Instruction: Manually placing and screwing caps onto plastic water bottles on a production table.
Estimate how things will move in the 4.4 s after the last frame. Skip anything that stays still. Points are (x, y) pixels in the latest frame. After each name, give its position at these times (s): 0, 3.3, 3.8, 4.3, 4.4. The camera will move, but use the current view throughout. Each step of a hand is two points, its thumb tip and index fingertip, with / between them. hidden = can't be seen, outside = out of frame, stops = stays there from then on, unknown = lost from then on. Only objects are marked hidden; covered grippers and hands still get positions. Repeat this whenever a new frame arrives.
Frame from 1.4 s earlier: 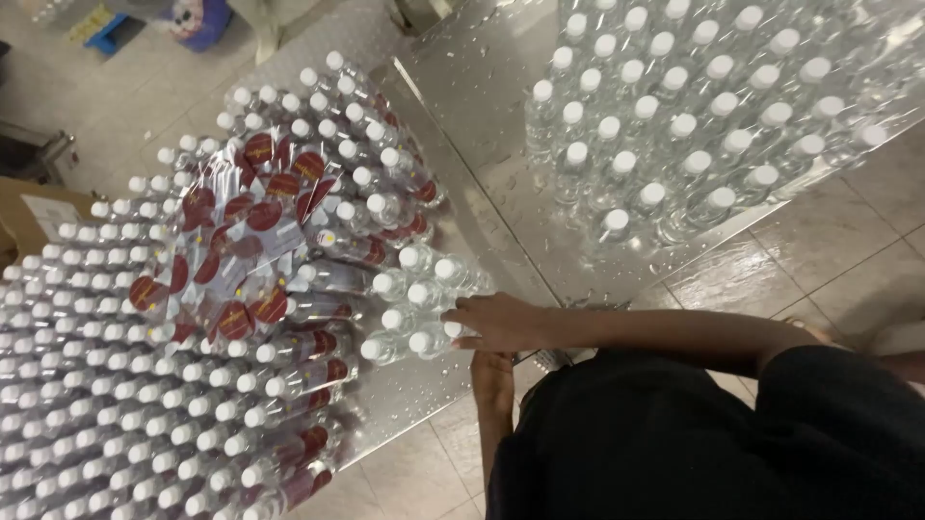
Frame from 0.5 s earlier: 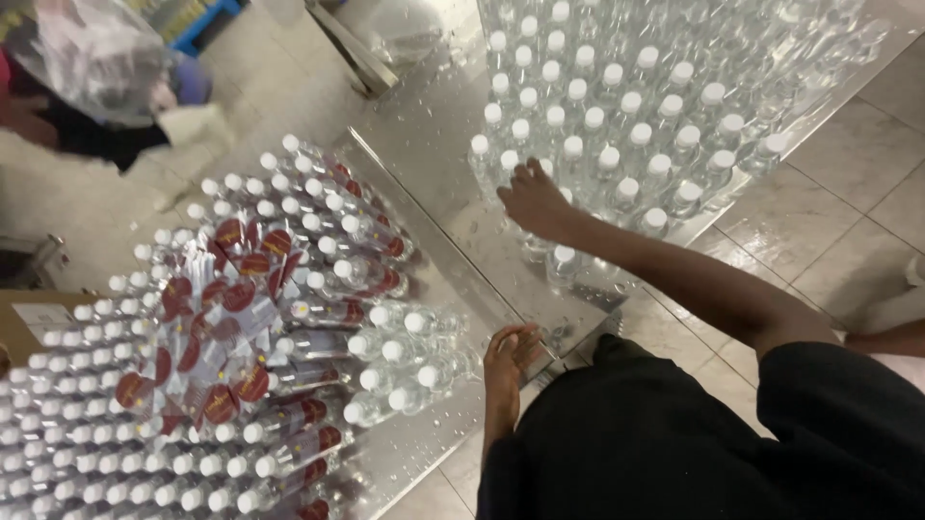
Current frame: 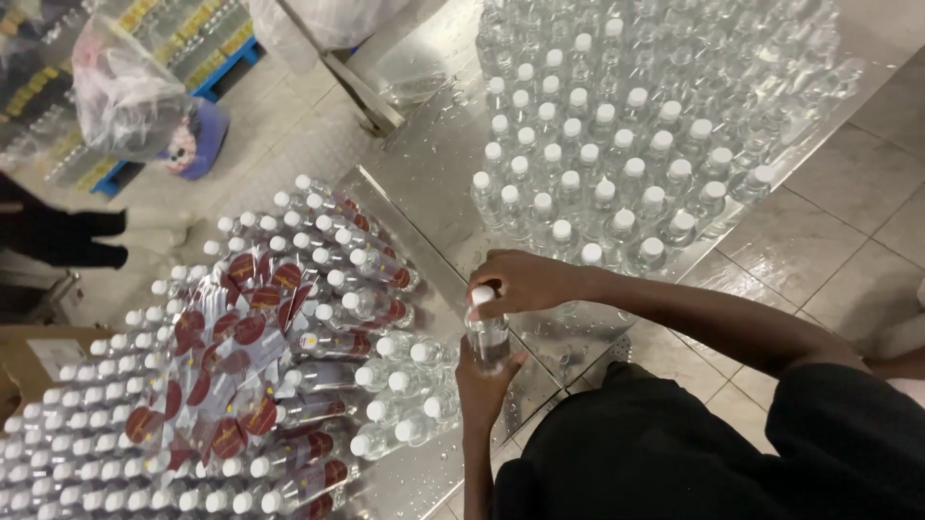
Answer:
clear water bottle with white cap: (488, 332) hidden hidden (503, 330) (504, 308)

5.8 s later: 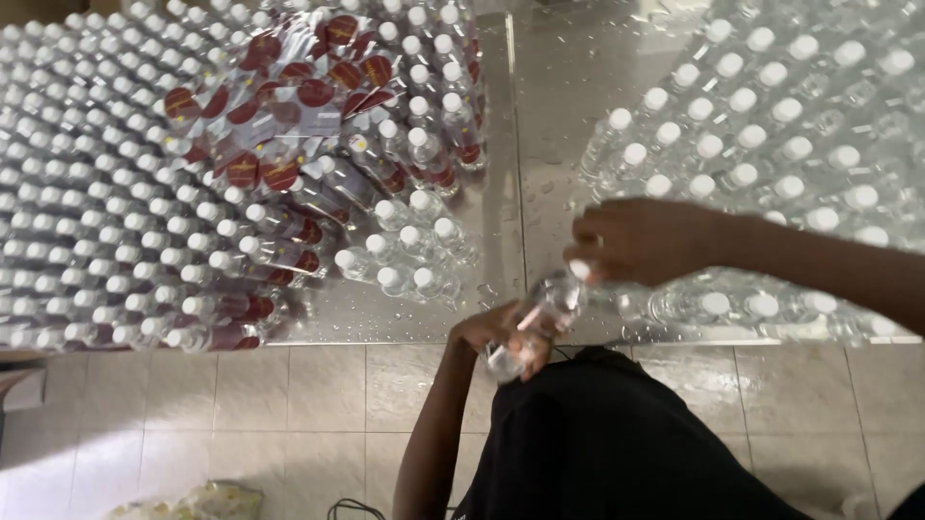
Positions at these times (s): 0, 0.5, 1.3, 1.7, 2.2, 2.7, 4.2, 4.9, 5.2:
clear water bottle with white cap: (539, 318) (518, 306) (382, 307) (376, 294) stops
clear water bottle with white cap: hidden hidden (605, 270) (605, 272) (556, 263) (577, 251) (500, 332) (498, 319) (435, 334)
left hand: (523, 350)/(563, 335) (536, 348)/(499, 310) (428, 301)/(392, 299) (436, 338)/(407, 334) (580, 281)/(574, 274) (594, 271)/(581, 266) (520, 372)/(493, 337) (510, 358)/(483, 323) (469, 333)/(430, 312)
right hand: (589, 286)/(575, 258) (545, 262)/(588, 268) (503, 270)/(504, 250) (606, 284)/(618, 265) (603, 202)/(606, 178) (606, 194)/(589, 185) (512, 286)/(534, 301) (508, 284)/(531, 315) (423, 331)/(430, 314)

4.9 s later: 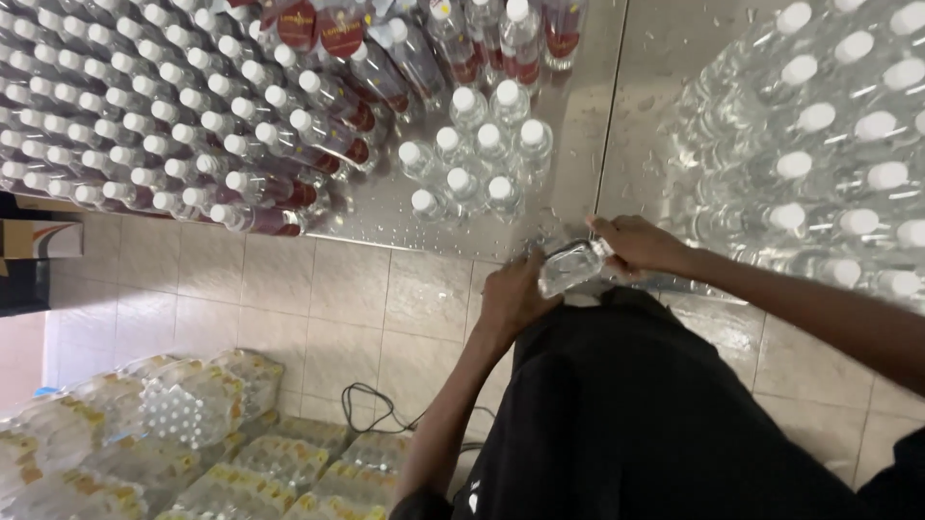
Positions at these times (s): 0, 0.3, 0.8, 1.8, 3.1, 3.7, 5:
clear water bottle with white cap: (568, 269) (498, 271) (469, 239) stops
clear water bottle with white cap: hidden hidden (714, 194) (642, 224) (603, 303) (576, 242) (527, 186)
clear water bottle with white cap: (789, 113) (789, 113) (789, 113) (789, 113) (789, 113) (789, 113) (690, 165)
left hand: (564, 307)/(541, 266) (522, 273)/(485, 244) (489, 259)/(441, 253) (666, 227)/(649, 216) (616, 341)/(616, 295) (567, 258)/(559, 221) (646, 233)/(606, 185)
right hand: (586, 231)/(601, 269) (487, 267)/(494, 249) (668, 191)/(684, 187) (756, 158)/(759, 131) (654, 258)/(670, 277) (595, 211)/(606, 219) (685, 147)/(703, 133)

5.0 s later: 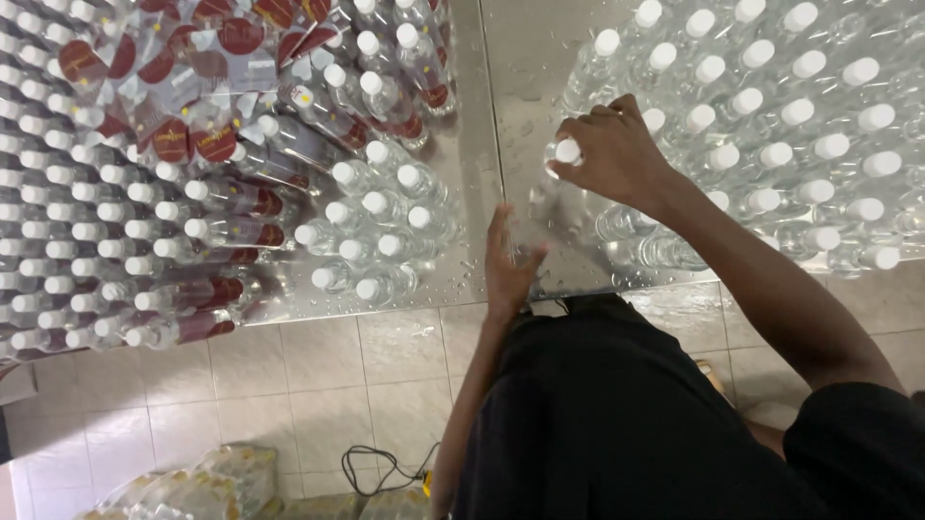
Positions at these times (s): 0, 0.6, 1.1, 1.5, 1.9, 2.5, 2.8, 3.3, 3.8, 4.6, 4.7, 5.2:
clear water bottle with white cap: (556, 176) (555, 223) (568, 230) (545, 259) (540, 293) (526, 294) (496, 280) (421, 291) (417, 283) stops
clear water bottle with white cap: (619, 222) (619, 222) (619, 222) (619, 222) (619, 222) (619, 222) (619, 222) (619, 222) (625, 228) (569, 228) (574, 227) (589, 234)
left hand: (546, 243)/(501, 206) (576, 234)/(557, 217) (578, 273)/(564, 227) (554, 313)/(552, 249) (527, 335)/(554, 285) (523, 345)/(510, 293) (498, 307)/(475, 269) (433, 302)/(432, 295) (559, 281)/(541, 252) (593, 242)/(571, 231) (595, 243)/(575, 231) (597, 281)/(578, 239)
right hand: (550, 160)/(565, 141) (608, 150)/(597, 141) (587, 178)/(608, 179) (591, 220)/(580, 197) (564, 247)/(587, 232) (568, 262)/(578, 260) (504, 248)/(517, 260) (404, 302)/(407, 269) (617, 233)/(643, 217) (626, 178)/(624, 167) (623, 179)/(617, 169) (603, 184)/(630, 195)

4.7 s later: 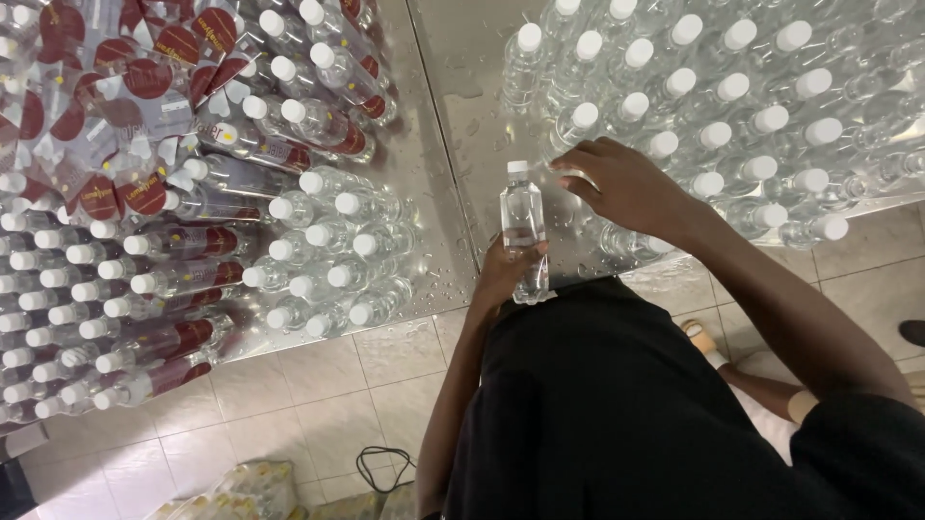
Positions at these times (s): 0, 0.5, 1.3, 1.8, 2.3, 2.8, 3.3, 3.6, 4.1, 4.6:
clear water bottle with white cap: (525, 231) (532, 244) (509, 307) (508, 276) (440, 246) (397, 215) stops
clear water bottle with white cap: (523, 69) (523, 69) (523, 69) (523, 69) (523, 69) (512, 60) (491, 183) (492, 261) (502, 311) (494, 292)
left hand: (549, 244)/(531, 230) (550, 288)/(530, 243) (501, 347)/(519, 310) (511, 330)/(480, 279) (488, 259)/(430, 235) (484, 261)/(457, 235) (517, 248)/(454, 190) (515, 300)/(500, 238) (508, 354)/(516, 299) (483, 304)/(484, 274)
right hand: (563, 179)/(558, 169) (542, 189)/(574, 194) (543, 274)/(565, 244) (514, 228)/(554, 256) (411, 225)/(419, 208) (480, 60)/(493, 38) (487, 178)/(493, 154) (505, 235)/(514, 212) (536, 293)/(545, 259) (521, 243)/(539, 274)

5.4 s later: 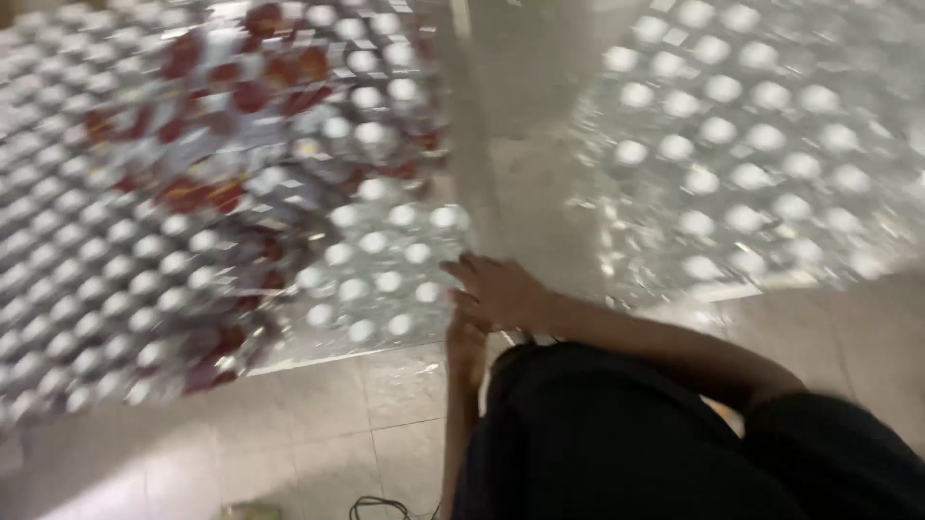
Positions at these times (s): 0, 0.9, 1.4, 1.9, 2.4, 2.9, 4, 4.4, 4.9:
clear water bottle with white cap: (614, 170) (608, 178) (544, 267) (562, 299) (529, 352) (523, 289) (461, 272) stops
clear water bottle with white cap: (620, 118) (620, 118) (620, 118) (620, 118) (620, 118) (620, 118) (577, 198) (576, 262) (601, 281)
left hand: (457, 313)/(466, 295) (555, 290)/(560, 281) (576, 301)/(539, 232) (575, 326)/(562, 265) (547, 369)/(571, 318) (542, 310)/(516, 269) (580, 287)/(545, 242) (593, 300)/(577, 246) (610, 326)/(603, 259)
right hand: (454, 290)/(452, 261) (617, 172)/(613, 143) (561, 255)/(561, 227) (595, 246)/(655, 279) (605, 297)/(624, 303) (540, 262)/(543, 255) (573, 187)/(585, 167) (608, 249)/(589, 227) (630, 264)/(632, 259)

